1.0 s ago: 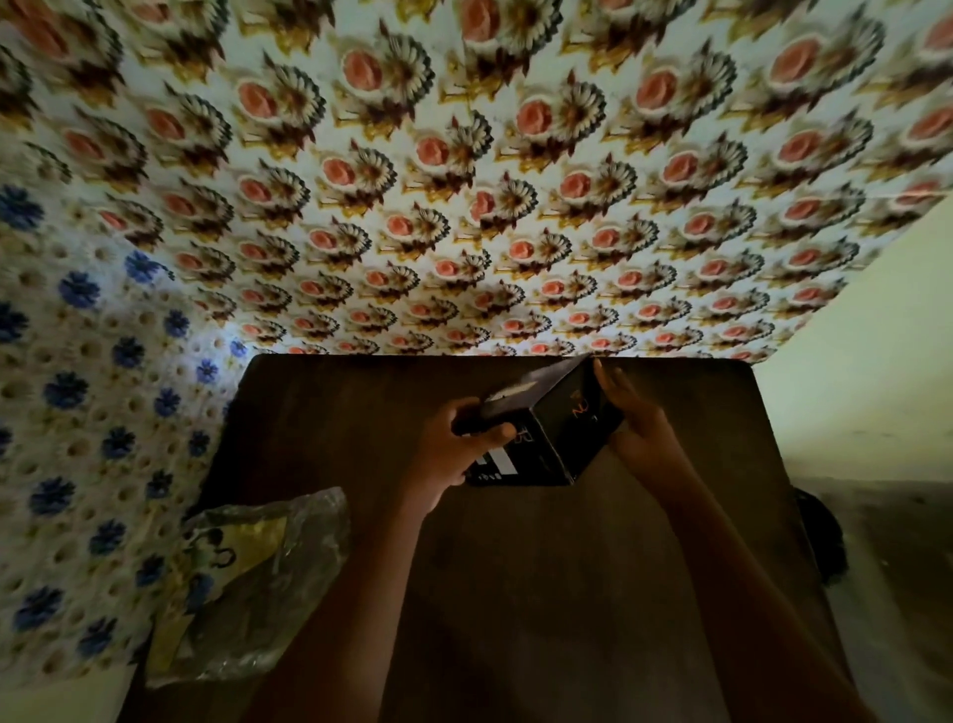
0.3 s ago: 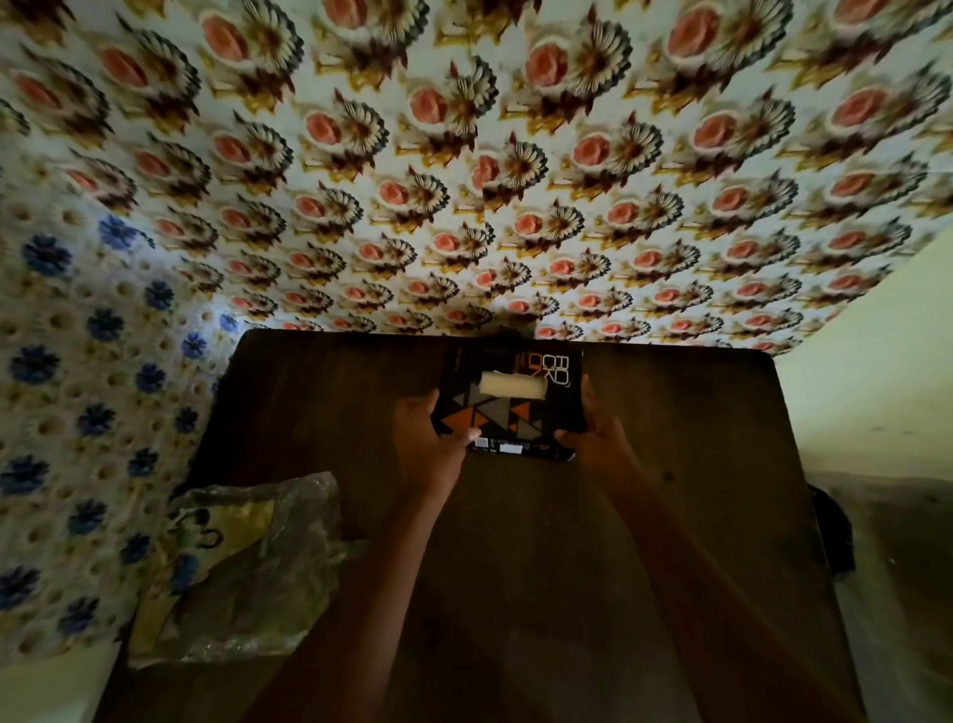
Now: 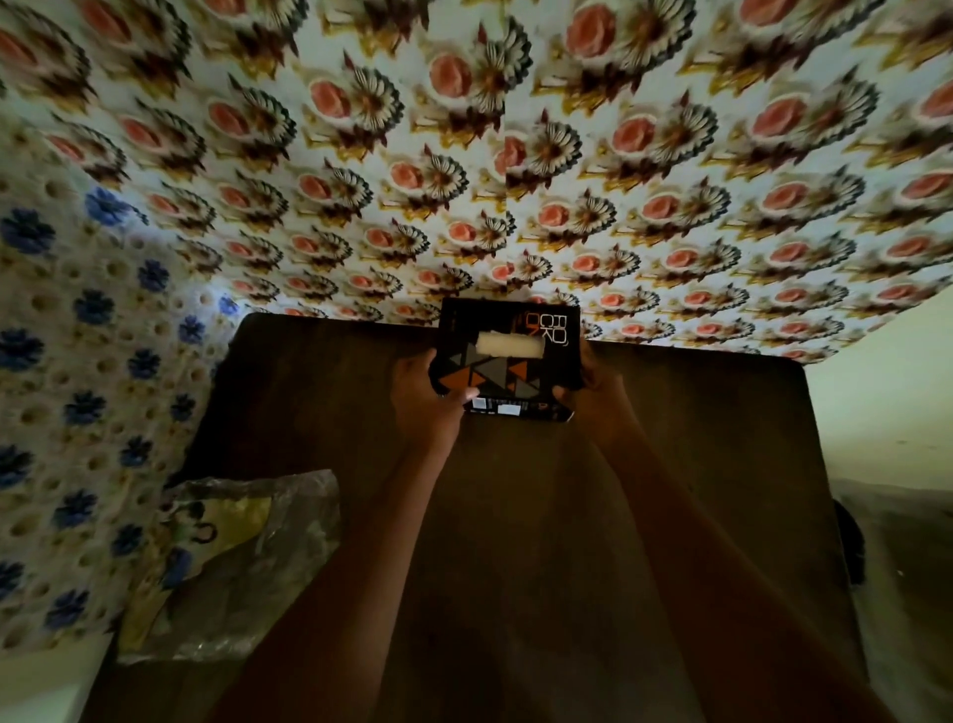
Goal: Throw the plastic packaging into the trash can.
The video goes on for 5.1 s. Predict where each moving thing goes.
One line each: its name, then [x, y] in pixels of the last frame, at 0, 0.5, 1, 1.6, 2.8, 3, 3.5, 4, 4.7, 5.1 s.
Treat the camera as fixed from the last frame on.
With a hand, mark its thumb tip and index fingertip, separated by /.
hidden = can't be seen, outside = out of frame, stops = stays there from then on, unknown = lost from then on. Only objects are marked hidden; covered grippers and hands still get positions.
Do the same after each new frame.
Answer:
clear and yellow plastic packaging: [231, 564] [231, 564] [231, 564] [257, 557] [291, 557] [273, 570] [294, 599] outside outside outside
left hand: [475, 386]/[432, 352] [469, 387]/[428, 358] [324, 536]/[320, 511] [199, 601]/[149, 572] [270, 588]/[258, 558] [244, 601]/[240, 574] [255, 630]/[243, 591] [370, 703]/[379, 680] outside outside
right hand: [559, 396]/[565, 346] [564, 400]/[584, 366] [432, 526]/[422, 510] [273, 606]/[302, 543] [296, 602]/[292, 547] [275, 601]/[284, 552] [279, 638]/[286, 602] outside outside outside

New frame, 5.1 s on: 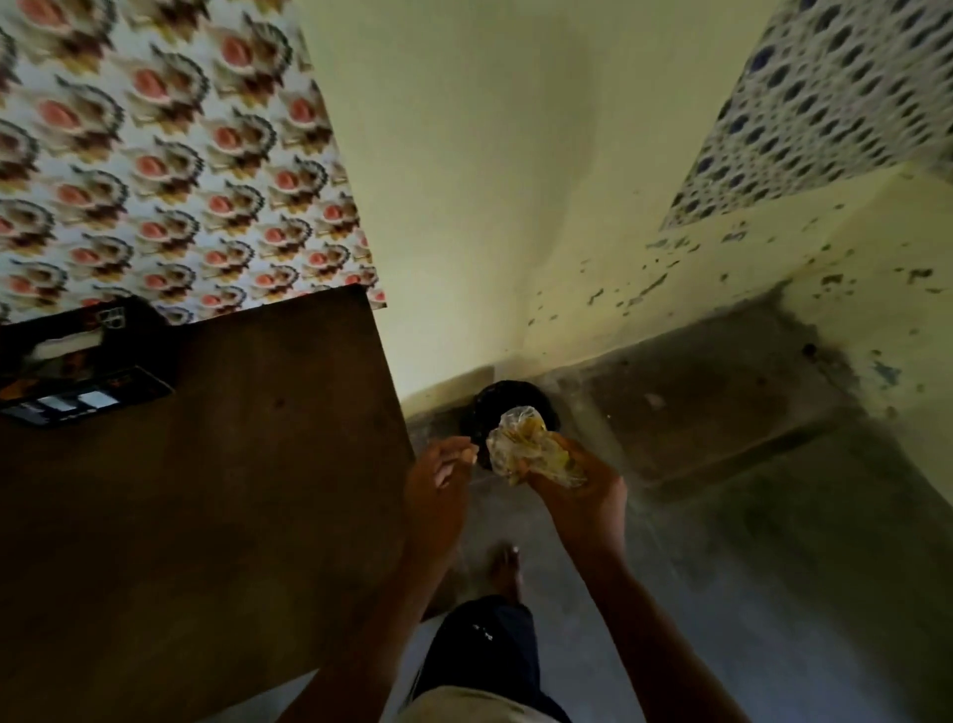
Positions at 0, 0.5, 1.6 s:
clear and yellow plastic packaging: [530, 449] [558, 369] [507, 424]
left hand: [469, 456]/[471, 447] [527, 401]/[529, 394] [497, 448]/[480, 441]
right hand: [522, 474]/[538, 442] [556, 376]/[562, 367] [511, 437]/[507, 409]

